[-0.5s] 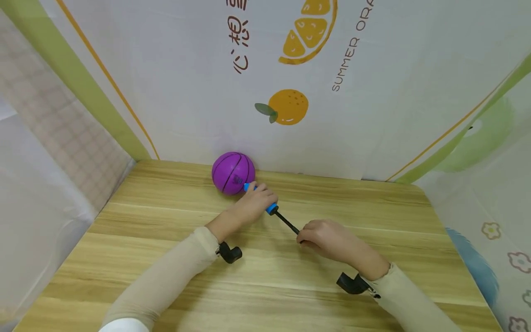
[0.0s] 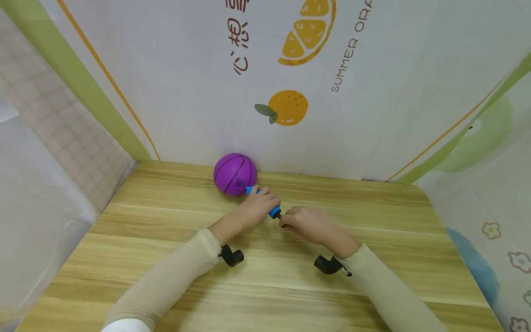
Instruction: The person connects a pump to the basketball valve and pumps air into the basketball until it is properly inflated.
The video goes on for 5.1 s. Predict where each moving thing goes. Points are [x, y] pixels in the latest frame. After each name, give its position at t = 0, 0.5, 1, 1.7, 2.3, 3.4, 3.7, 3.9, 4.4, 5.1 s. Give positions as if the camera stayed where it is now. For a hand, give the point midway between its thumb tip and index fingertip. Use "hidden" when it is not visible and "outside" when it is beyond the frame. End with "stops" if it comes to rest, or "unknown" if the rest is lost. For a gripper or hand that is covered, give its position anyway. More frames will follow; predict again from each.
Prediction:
small purple basketball: [236, 175] [237, 176] [235, 175] [237, 175] [236, 175] [236, 176] [236, 177] [237, 177] [232, 188] [241, 188]
blue hand pump with black plunger: [264, 202] [265, 203] [262, 200] [266, 203] [263, 202] [264, 203] [265, 206] [266, 208] [274, 211] [282, 207]
left hand: [268, 209] [267, 210] [265, 206] [272, 210] [268, 209] [270, 210] [270, 213] [272, 214] [271, 208] [253, 194]
right hand: [280, 230] [279, 230] [297, 251] [286, 233] [283, 236] [286, 237] [278, 231] [280, 232] [294, 230] [305, 222]

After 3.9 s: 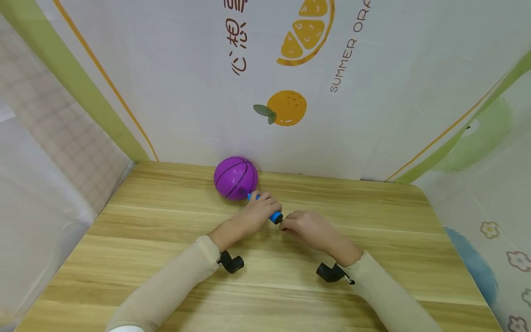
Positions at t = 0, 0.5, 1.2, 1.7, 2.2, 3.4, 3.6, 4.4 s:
small purple basketball: [236, 178] [231, 189] [240, 188] stops
blue hand pump with black plunger: [265, 208] [273, 211] [281, 207] [280, 204] [282, 203] [279, 201] [281, 198] [283, 198]
left hand: [271, 215] [270, 209] [252, 195] [250, 190] stops
right hand: [279, 233] [293, 230] [304, 222] [298, 219] [296, 215] [258, 199] [260, 199] [262, 202]

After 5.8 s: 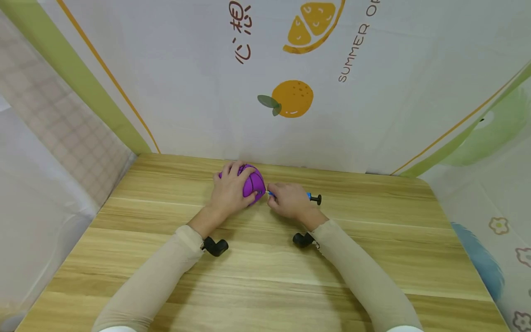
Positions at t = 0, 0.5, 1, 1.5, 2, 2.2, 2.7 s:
blue hand pump with black plunger: [290, 195] [290, 200] [291, 199] [311, 200] [330, 202] stops
right hand: [270, 198] [270, 200] [269, 200] [288, 201] [306, 201] stops

